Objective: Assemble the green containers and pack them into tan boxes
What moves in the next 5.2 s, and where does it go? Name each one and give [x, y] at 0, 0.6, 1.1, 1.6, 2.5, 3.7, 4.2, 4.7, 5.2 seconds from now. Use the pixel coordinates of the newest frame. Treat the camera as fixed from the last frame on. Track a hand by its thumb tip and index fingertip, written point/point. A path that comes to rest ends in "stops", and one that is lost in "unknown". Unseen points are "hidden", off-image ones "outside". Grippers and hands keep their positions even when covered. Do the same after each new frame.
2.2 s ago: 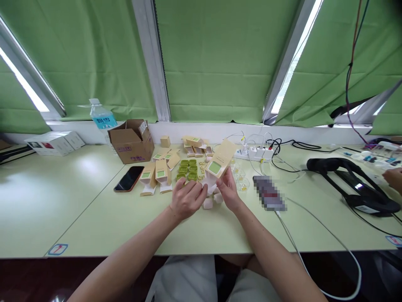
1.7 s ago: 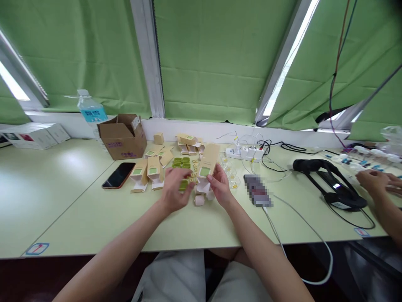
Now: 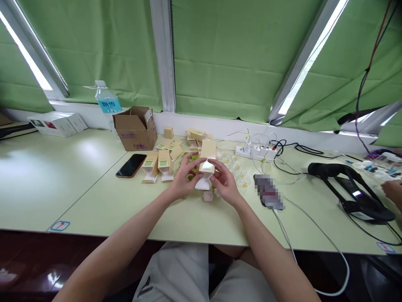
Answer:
tan cardboard box with green label: [207, 158] [210, 162] [207, 161] [207, 159] [206, 158] [205, 157] [182, 162] [163, 186] [159, 185]
green square container base: [183, 194] [183, 194] [183, 194] [183, 194] [183, 194] [183, 194] [183, 194] [182, 192] [205, 169]
left hand: [202, 174]/[207, 160] [205, 185]/[207, 156] [204, 176]/[202, 159] [203, 174]/[200, 162] [206, 176]/[201, 164] [204, 174]/[197, 155] [184, 173]/[179, 153] [163, 194]/[162, 177] [146, 183]/[142, 160]
right hand: [210, 176]/[209, 161] [212, 170]/[212, 158] [211, 176]/[209, 160] [207, 178]/[208, 161] [208, 175]/[205, 161] [210, 173]/[205, 162] [204, 181]/[200, 178] [192, 192]/[190, 199] [210, 174]/[207, 175]

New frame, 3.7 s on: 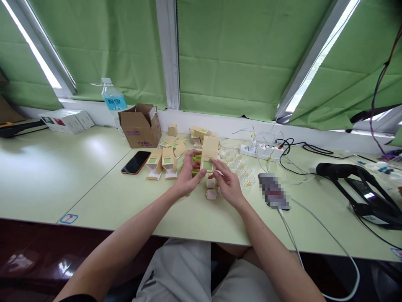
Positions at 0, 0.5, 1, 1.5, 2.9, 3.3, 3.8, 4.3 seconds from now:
tan cardboard box with green label: [209, 154] [186, 160] [166, 183] [163, 182] stops
green square container base: [186, 191] [186, 191] [186, 190] [208, 167] [201, 157] [200, 157] [204, 165] [208, 168]
small yellow loop handle: hidden hidden hidden hidden hidden [212, 168] [219, 164] [212, 169]
left hand: [208, 171]/[200, 153] [187, 171]/[182, 150] [166, 191]/[166, 174] [150, 180]/[146, 156] [199, 156]/[201, 151] [197, 157]/[201, 151] [198, 155]/[205, 157] [206, 166]/[212, 159]
right hand: [214, 171]/[209, 159] [207, 179]/[204, 176] [195, 189]/[193, 196] [214, 172]/[210, 173] [215, 174]/[213, 173] [216, 172]/[214, 173] [221, 163]/[221, 163] [215, 169]/[211, 169]

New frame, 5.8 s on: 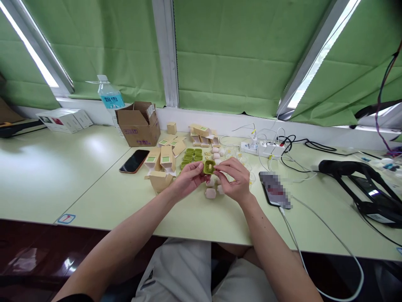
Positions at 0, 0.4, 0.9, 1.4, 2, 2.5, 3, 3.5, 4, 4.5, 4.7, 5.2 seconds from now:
green square container base: [209, 167] [208, 165] [208, 165] [208, 167] [207, 166] [207, 165] [201, 159] [202, 158] [203, 161] [208, 165] stops
small yellow loop handle: [210, 168] [209, 166] hidden hidden hidden hidden [201, 159] [201, 161] [201, 162] [201, 164] [203, 164] hidden
pale pink insert: [210, 193] [210, 193] [210, 193] [210, 193] [210, 193] [210, 193] [210, 193] [209, 192] [216, 162] [216, 167] stops
left hand: [206, 164]/[209, 169] [203, 163]/[208, 167] [203, 163]/[207, 166] [204, 165]/[208, 167] [203, 164]/[207, 165] [203, 164]/[206, 166] [199, 160]/[203, 153] [198, 159]/[202, 153] [201, 159]/[205, 154] [210, 164]/[211, 157] [211, 165]/[211, 158] [213, 173]/[212, 156]
right hand: [215, 169]/[210, 169] [213, 171]/[204, 167] [213, 171]/[203, 166] [211, 172]/[201, 170] [210, 171]/[201, 165] [211, 170]/[201, 167] [218, 170]/[214, 169] [214, 195]/[210, 191] [213, 163]/[214, 156] [213, 165]/[212, 163] [212, 166]/[211, 163] [211, 164]/[208, 163]

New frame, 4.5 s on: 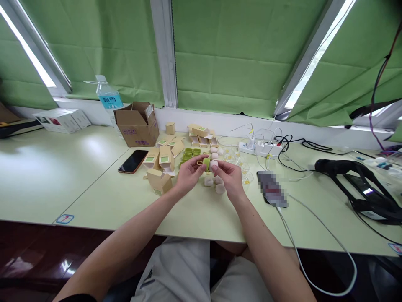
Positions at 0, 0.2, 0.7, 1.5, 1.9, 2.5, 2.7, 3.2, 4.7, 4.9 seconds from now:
pale pink insert: [214, 166] [214, 166] [213, 167] [207, 170] [207, 170] [206, 169] [207, 169] hidden hidden hidden
left hand: [208, 164]/[209, 157] [209, 165]/[209, 158] [212, 172]/[210, 155] [209, 174]/[216, 166] [209, 174]/[215, 163] [209, 170]/[216, 163] [210, 171]/[215, 161] [210, 170]/[213, 161] stops
right hand: [211, 165]/[210, 162] [210, 166]/[209, 163] [209, 164]/[207, 163] [211, 174]/[205, 165] stops

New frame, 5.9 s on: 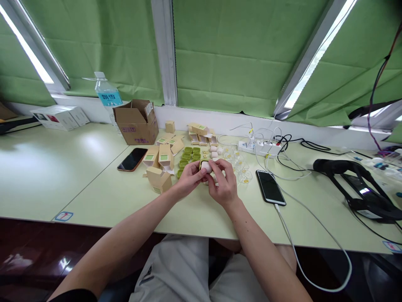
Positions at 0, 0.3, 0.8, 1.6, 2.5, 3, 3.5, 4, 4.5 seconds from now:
green square container base: [203, 165] [203, 166] [206, 166] [201, 159] [202, 161] [204, 159] [212, 166] [214, 167] [217, 165]
small yellow loop handle: hidden hidden hidden [195, 161] [196, 161] [198, 159] [203, 161] [209, 162] [215, 163]
pale pink insert: [206, 167] [206, 168] [209, 166] [207, 160] [209, 160] [211, 159] hidden hidden hidden
clear plastic cover with yellow sticker: [246, 179] [246, 179] [246, 179] hidden [256, 175] [218, 166] [218, 168] [218, 169] [222, 170]
left hand: [207, 169]/[209, 168] [208, 170]/[208, 170] [203, 164]/[207, 168] [205, 165]/[200, 153] [208, 168]/[200, 154] [207, 167]/[204, 152] [210, 173]/[213, 157] [209, 170]/[212, 163] [181, 177]/[163, 158]
right hand: [209, 173]/[208, 159] [210, 173]/[207, 160] [213, 172]/[211, 160] [235, 165]/[235, 154] [249, 173]/[252, 172] [210, 171]/[215, 157] [210, 173]/[213, 159] [209, 174]/[212, 162] [213, 171]/[221, 154]

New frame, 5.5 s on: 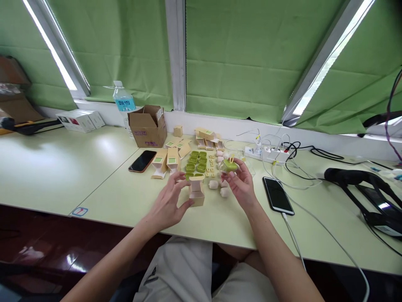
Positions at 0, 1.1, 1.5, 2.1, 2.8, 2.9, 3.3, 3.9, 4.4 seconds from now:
green square container base: [231, 166] [202, 182] [199, 187] [198, 190] hidden hidden hidden hidden hidden
small yellow loop handle: [231, 160] [201, 180] [197, 186] [198, 188] hidden hidden hidden hidden hidden
left hand: [190, 198]/[191, 183] [198, 193]/[191, 185] [198, 194]/[192, 185] [197, 194]/[194, 181] [193, 188]/[196, 182] [194, 189]/[194, 179] [194, 190]/[196, 177] [194, 187]/[191, 179] [194, 189]/[199, 188]
right hand: [229, 172]/[231, 161] [202, 190]/[201, 181] [202, 193]/[196, 185] [204, 193]/[200, 179] [208, 189]/[203, 190] [208, 188]/[206, 188] [207, 186]/[204, 179] [206, 188]/[203, 187] [204, 192]/[200, 193]

